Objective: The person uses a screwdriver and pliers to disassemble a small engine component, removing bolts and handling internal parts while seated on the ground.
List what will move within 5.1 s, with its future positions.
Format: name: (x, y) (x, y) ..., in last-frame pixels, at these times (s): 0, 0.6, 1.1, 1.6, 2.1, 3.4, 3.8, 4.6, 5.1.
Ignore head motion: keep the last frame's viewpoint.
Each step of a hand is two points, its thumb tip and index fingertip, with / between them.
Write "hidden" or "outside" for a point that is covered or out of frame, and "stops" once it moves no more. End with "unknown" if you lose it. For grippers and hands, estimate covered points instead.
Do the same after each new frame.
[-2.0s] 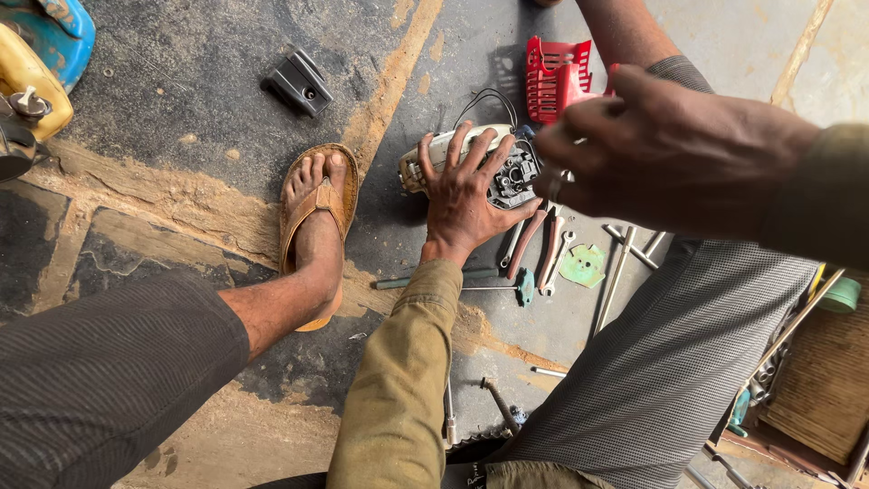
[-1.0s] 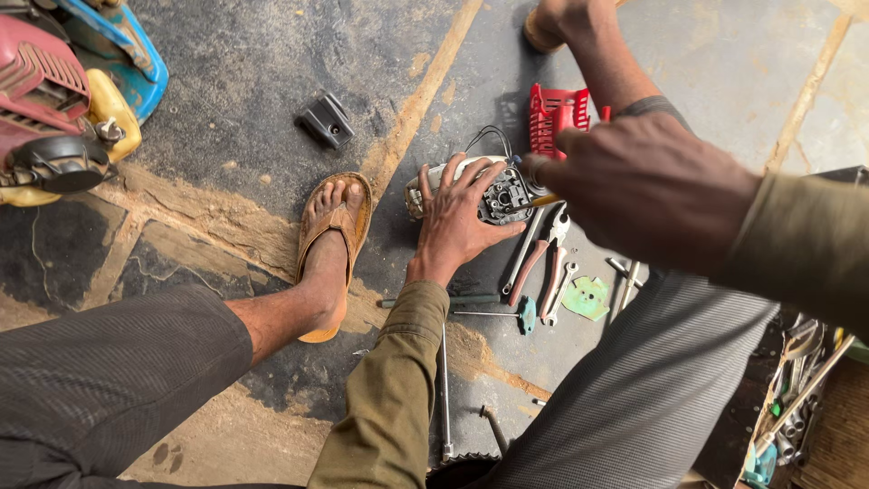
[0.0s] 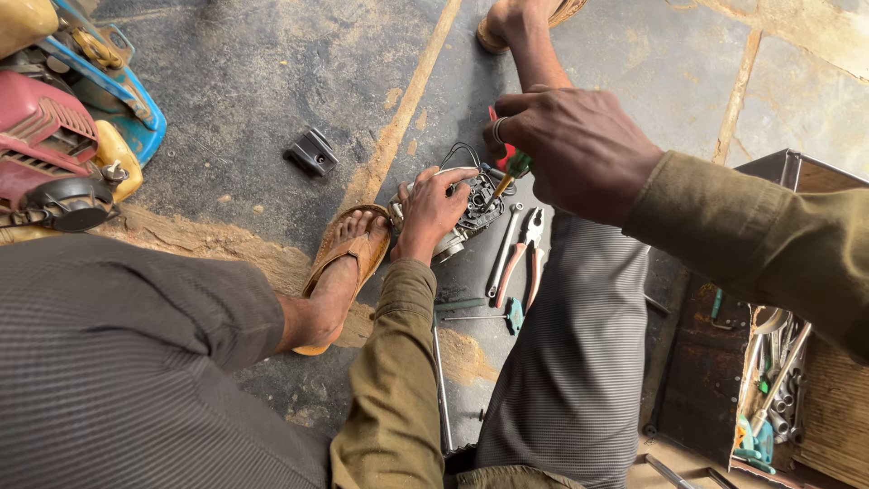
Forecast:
green-handled screwdriver with yellow shaft: (508, 178) (510, 185) (512, 187) (514, 197) (514, 200) (498, 185) (510, 181) (519, 137) (512, 132)
left hand: (469, 188)/(474, 174) (469, 185)/(474, 172) (470, 186)/(473, 172) (470, 188)/(472, 178) (471, 189)/(474, 178) (474, 187)/(477, 179) (474, 186)/(478, 180) (501, 221)/(485, 170) (503, 218)/(485, 168)
right hand: (540, 144)/(499, 151) (512, 170)/(493, 159) (507, 177)/(521, 137) (543, 169)/(563, 178) (530, 175)/(534, 164) (540, 163)/(495, 160) (534, 167)/(502, 150) (562, 136)/(537, 112) (556, 126)/(530, 104)

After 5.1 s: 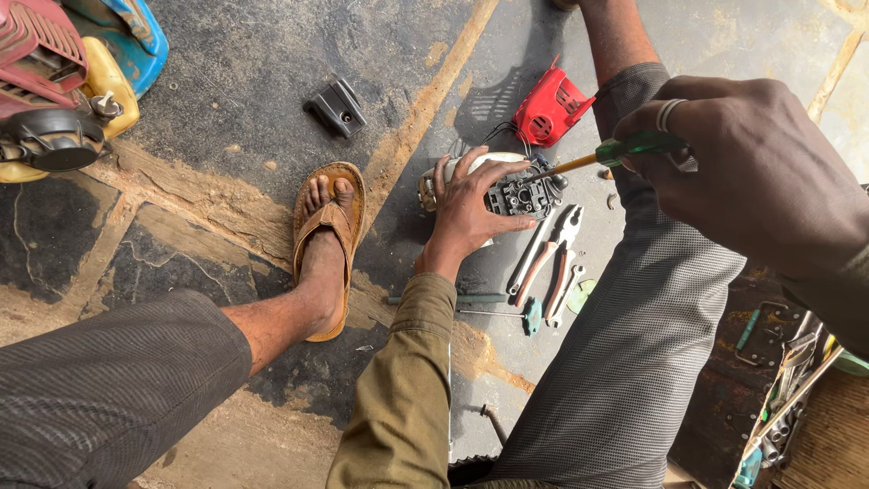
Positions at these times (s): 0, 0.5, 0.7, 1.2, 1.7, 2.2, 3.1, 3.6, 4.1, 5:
green-handled screwdriver with yellow shaft: (595, 158) (590, 160) (592, 159) (591, 158) (568, 144) (587, 161) (626, 141) (625, 155) stops
left hand: (536, 229)/(527, 170) (538, 229)/(529, 169) (539, 229)/(530, 169) (540, 229)/(530, 169) (535, 235)/(524, 166) (543, 241)/(533, 171) (557, 229)/(539, 159) stops
right hand: (653, 164)/(627, 129) (668, 176)/(621, 133) (667, 165)/(618, 132) (658, 167)/(613, 133) (590, 128)/(604, 127) (642, 165)/(625, 141) (662, 152)/(665, 127) (661, 164)/(661, 143) (650, 166)/(649, 146) (652, 167)/(651, 145)

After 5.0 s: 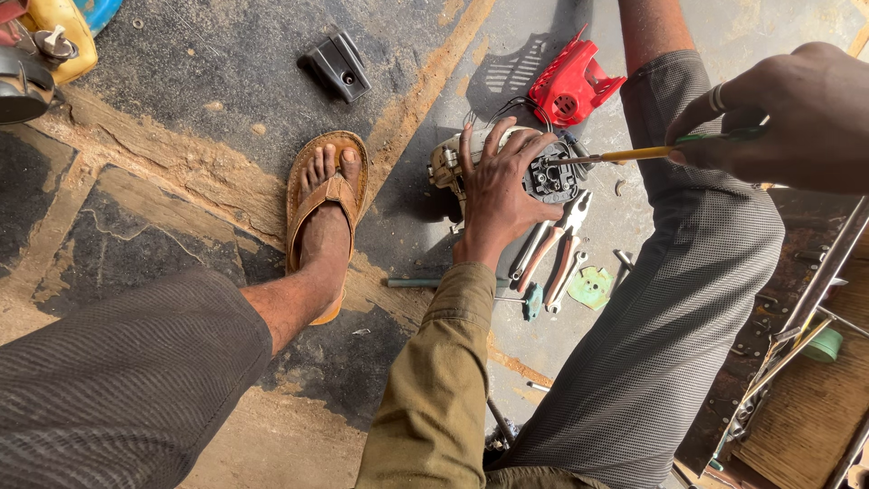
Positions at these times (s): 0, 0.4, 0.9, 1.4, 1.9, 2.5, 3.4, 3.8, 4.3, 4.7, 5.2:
green-handled screwdriver with yellow shaft: (652, 152) (649, 152) (651, 146) (651, 149) (651, 145) (642, 152) (637, 162) (628, 160) (628, 169) (608, 185) hidden
left hand: (565, 216)/(555, 142) (564, 218)/(554, 144) (567, 220)/(558, 148) (566, 222)/(559, 147) (567, 221)/(559, 149) (572, 220)/(557, 146) (566, 229)/(558, 151) (553, 227)/(552, 151) (545, 226)/(550, 152) (534, 214)/(534, 139) (522, 221)/(513, 150)
right hand: (688, 166)/(684, 142) (692, 162)/(685, 139) (683, 160)/(683, 132) (687, 166)/(693, 137) (683, 155)/(684, 130) (682, 163)/(678, 139) (726, 190)/(659, 128) (675, 189)/(704, 166) (674, 168)/(641, 137) (653, 176)/(664, 176) (638, 156)/(647, 192)

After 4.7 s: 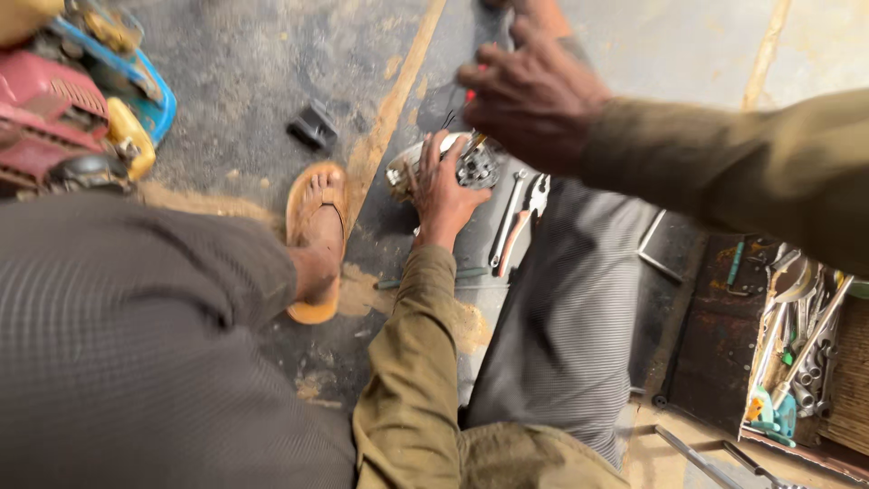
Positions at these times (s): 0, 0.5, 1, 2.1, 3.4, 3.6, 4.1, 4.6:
green-handled screwdriver with yellow shaft: (478, 140) hidden hidden (517, 98) (509, 106) (508, 107) (501, 108) (497, 108)
small engine with white housing: (447, 167) (451, 177) (461, 181) (471, 168) stops
left hand: (489, 195)/(465, 136) (487, 205)/(460, 152) (448, 200)/(472, 159) (478, 198)/(472, 138) (473, 198)/(473, 143) (472, 196)/(472, 135) stops
right hand: (505, 121)/(517, 119) (485, 112)/(501, 133) (527, 109)/(531, 135) (546, 76)/(555, 52) unknown

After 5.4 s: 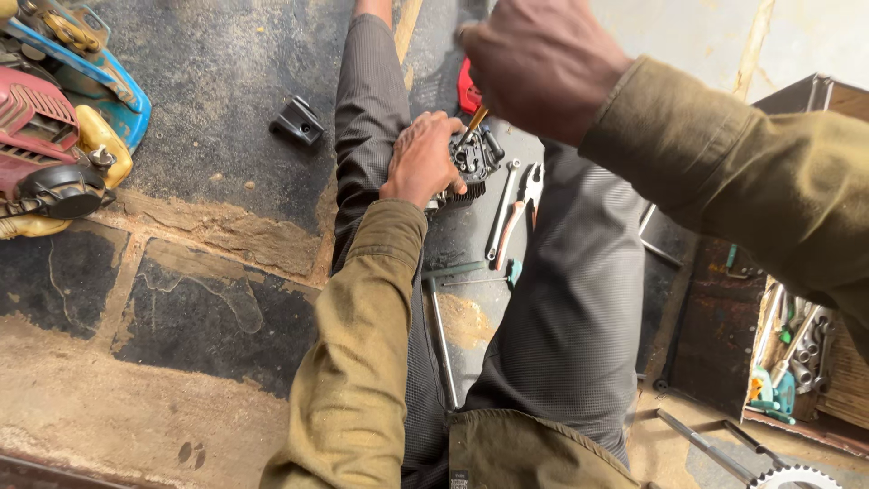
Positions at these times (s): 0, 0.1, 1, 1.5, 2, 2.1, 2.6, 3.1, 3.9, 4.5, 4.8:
green-handled screwdriver with yellow shaft: (479, 117) (478, 108) (480, 100) (482, 119) (472, 134) (470, 137) (479, 146) (456, 153) (465, 137) (405, 164) (273, 31)
left hand: (462, 193)/(460, 130) (462, 193)/(462, 130) (460, 186)/(458, 127) (456, 192)/(455, 134) (456, 195)/(454, 136) (456, 195)/(456, 136) (459, 200)/(459, 140) (455, 197)/(454, 141) (459, 198)/(453, 140) (460, 191)/(458, 132) (445, 161)/(438, 155)
right hand: (505, 53)/(505, 68) (487, 62)/(469, 63) (472, 51)/outside (494, 72)/(491, 44) (473, 64)/(461, 68) (490, 66)/(478, 74) (480, 68)/(474, 58) (482, 74)/(458, 56) (489, 64)/(453, 43) (446, 137)/(439, 62) (409, 164)/(400, 143)

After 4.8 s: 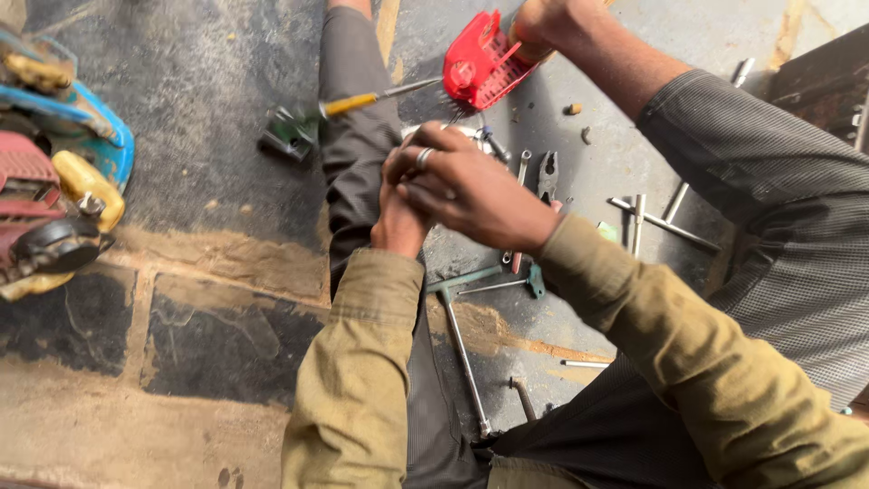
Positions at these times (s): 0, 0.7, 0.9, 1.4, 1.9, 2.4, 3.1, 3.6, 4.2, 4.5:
green-handled screwdriver with yellow shaft: (346, 105) (346, 105) (346, 105) (346, 105) (247, 13) outside (434, 81) (428, 104) stops
small engine with white housing: (462, 144) (458, 156) (460, 160) (460, 164) (445, 140) (447, 146) (443, 168) (444, 173) stops
left hand: (449, 159)/(441, 151) (473, 194)/(457, 124) (470, 191)/(458, 127) (448, 111)/(439, 57) (279, 46)/(252, 44) (252, 13)/outside (455, 120)/(453, 117) (447, 146)/(449, 143) stops
right hand: (402, 195)/(390, 171) (526, 148)/(520, 135) (497, 189)/(483, 118) (466, 203)/(469, 139) (466, 198)/(465, 126) (459, 202)/(459, 129) (450, 216)/(455, 144) (448, 216)/(453, 146) stops

